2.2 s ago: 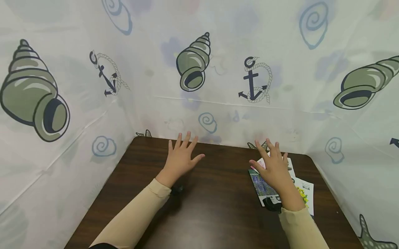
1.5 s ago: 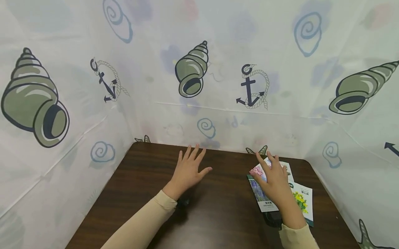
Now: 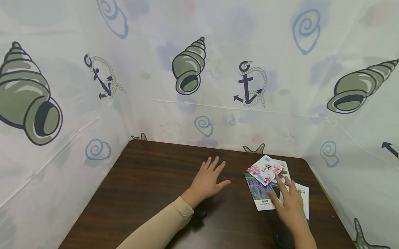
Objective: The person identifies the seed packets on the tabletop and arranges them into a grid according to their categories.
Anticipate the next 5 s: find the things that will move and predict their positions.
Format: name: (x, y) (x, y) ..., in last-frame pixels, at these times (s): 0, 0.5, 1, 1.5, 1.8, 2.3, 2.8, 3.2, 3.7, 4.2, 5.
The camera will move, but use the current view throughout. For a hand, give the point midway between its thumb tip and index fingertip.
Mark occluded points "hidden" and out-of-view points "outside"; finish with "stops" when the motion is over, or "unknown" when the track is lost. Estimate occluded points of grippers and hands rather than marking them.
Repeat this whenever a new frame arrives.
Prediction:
lavender seed packet: (261, 191) (261, 191) (261, 191) (261, 191) (263, 189) (262, 189) (255, 191) (248, 190) (239, 187) (233, 185) (224, 179)
left hand: (222, 171) (230, 174) (243, 182) (251, 192) (254, 198) (252, 199) (243, 199) (239, 194) (234, 189) (233, 189) (224, 186)

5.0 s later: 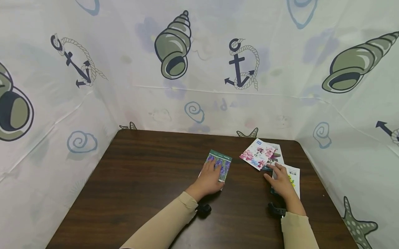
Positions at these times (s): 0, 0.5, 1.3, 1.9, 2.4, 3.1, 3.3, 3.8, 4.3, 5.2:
lavender seed packet: (215, 168) (208, 164) (199, 160) (190, 154) (184, 152) (175, 148) stops
left hand: (217, 174) (211, 169) (201, 163) (193, 158) (186, 155) (177, 151) stops

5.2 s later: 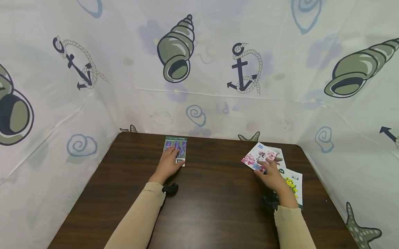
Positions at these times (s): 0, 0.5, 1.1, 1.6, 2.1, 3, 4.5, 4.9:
pink blossom seed packet: (259, 158) (258, 158) (252, 158) (248, 158) (245, 156) (235, 154) (211, 152) (209, 150)
right hand: (251, 167) (243, 169) (239, 167) (239, 167) (237, 165) (225, 162) (206, 161) (205, 162)

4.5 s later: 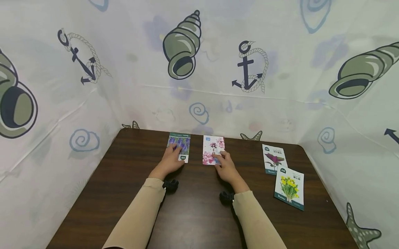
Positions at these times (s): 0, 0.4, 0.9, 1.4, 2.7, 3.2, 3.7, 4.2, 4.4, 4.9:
right hand: (208, 159) (207, 160) (207, 160) (218, 152) (242, 152) (260, 154) (271, 158) (285, 165) (288, 166) (286, 170)

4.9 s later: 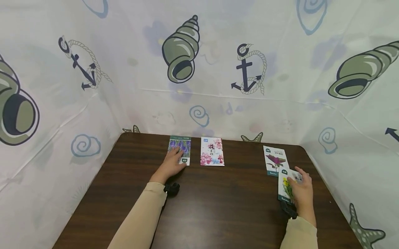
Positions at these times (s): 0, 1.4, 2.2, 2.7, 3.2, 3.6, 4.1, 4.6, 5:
yellow flower seed packet: (291, 188) (282, 186) (275, 182) (269, 182) (268, 182) (264, 184) (257, 186) (253, 186) (246, 187)
right hand: (288, 171) (269, 174) (260, 173) (254, 176) (253, 176) (249, 176) (243, 178) (240, 180) (233, 181)

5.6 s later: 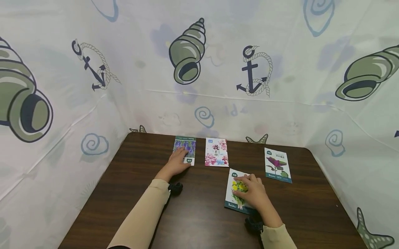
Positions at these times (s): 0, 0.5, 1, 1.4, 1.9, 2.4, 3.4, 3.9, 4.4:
yellow flower seed packet: (240, 191) (226, 194) (217, 194) (211, 193) (203, 191) (193, 191) (180, 195) stops
right hand: (228, 185) (214, 189) (205, 190) (202, 190) (195, 188) (186, 191) (181, 195) stops

